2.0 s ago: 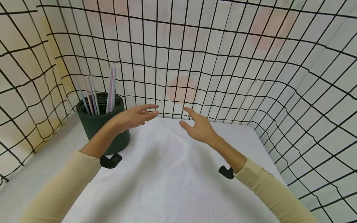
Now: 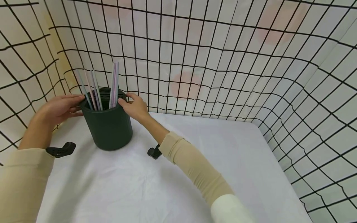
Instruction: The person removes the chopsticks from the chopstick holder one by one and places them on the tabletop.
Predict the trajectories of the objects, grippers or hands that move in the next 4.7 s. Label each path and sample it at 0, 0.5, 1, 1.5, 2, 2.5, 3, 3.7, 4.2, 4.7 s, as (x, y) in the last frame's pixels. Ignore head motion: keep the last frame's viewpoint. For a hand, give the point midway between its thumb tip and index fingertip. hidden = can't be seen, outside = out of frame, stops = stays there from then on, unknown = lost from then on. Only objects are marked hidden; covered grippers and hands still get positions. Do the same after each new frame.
dark green chopstick holder: (108, 121) (108, 121) (113, 123) (133, 125) (153, 128) (169, 130) (177, 132) stops
left hand: (90, 97) (91, 98) (98, 100) (118, 103) (140, 105) (157, 106) (166, 108) stops
right hand: (126, 96) (126, 97) (132, 99) (152, 104) (173, 109) (191, 111) (200, 111) stops

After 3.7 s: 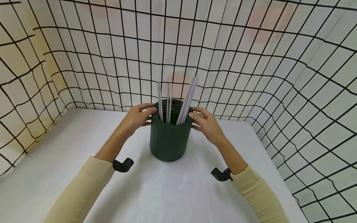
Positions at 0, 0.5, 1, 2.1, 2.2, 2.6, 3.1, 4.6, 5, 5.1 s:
light blue chopstick: hidden hidden hidden (189, 101) (189, 101) (189, 99) (192, 94) (249, 103) (262, 122) (265, 133)
right hand: (193, 111) (192, 112) (192, 111) (191, 104) (190, 105) (190, 105) (194, 97) (253, 91) (264, 112) (266, 120)

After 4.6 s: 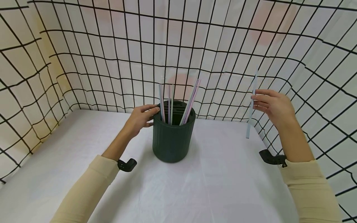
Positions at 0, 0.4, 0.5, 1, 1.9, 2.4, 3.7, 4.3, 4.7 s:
light blue chopstick: (252, 104) (266, 124) (269, 135) (270, 150) (265, 159) hidden (259, 160) stops
right hand: (256, 93) (267, 113) (269, 121) (270, 142) (264, 151) unknown

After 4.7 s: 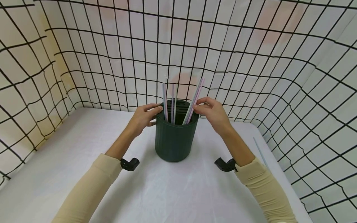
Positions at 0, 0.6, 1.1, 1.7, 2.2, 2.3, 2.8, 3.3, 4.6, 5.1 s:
pink chopstick: (196, 102) (204, 92) (230, 89) (261, 118) (262, 146) (262, 150) (262, 159) (262, 160) (262, 163) (262, 163)
right hand: (196, 105) (209, 87) (236, 79) (261, 108) (260, 135) (259, 138) (259, 149) (260, 150) (249, 127) (213, 106)

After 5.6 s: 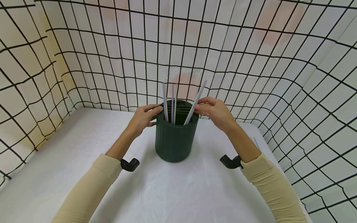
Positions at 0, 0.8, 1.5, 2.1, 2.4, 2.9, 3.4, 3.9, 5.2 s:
lavender chopstick: (196, 102) (200, 96) (229, 76) (260, 93) (265, 111) (262, 137) (258, 153) (258, 158) (253, 153)
right hand: (197, 105) (203, 95) (233, 72) (264, 81) (266, 98) (261, 126) (256, 143) (255, 149) (246, 127)

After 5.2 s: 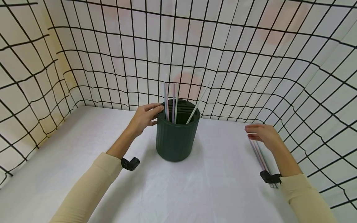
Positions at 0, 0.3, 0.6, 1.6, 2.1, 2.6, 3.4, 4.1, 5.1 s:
pale green chopstick: (199, 102) (199, 102) (199, 102) (199, 102) (206, 95) (229, 82) (256, 108) (258, 150) (257, 162)
right hand: (247, 127) (230, 112) (209, 104) (199, 105) (211, 89) (235, 76) (257, 99) (257, 137) (254, 150)

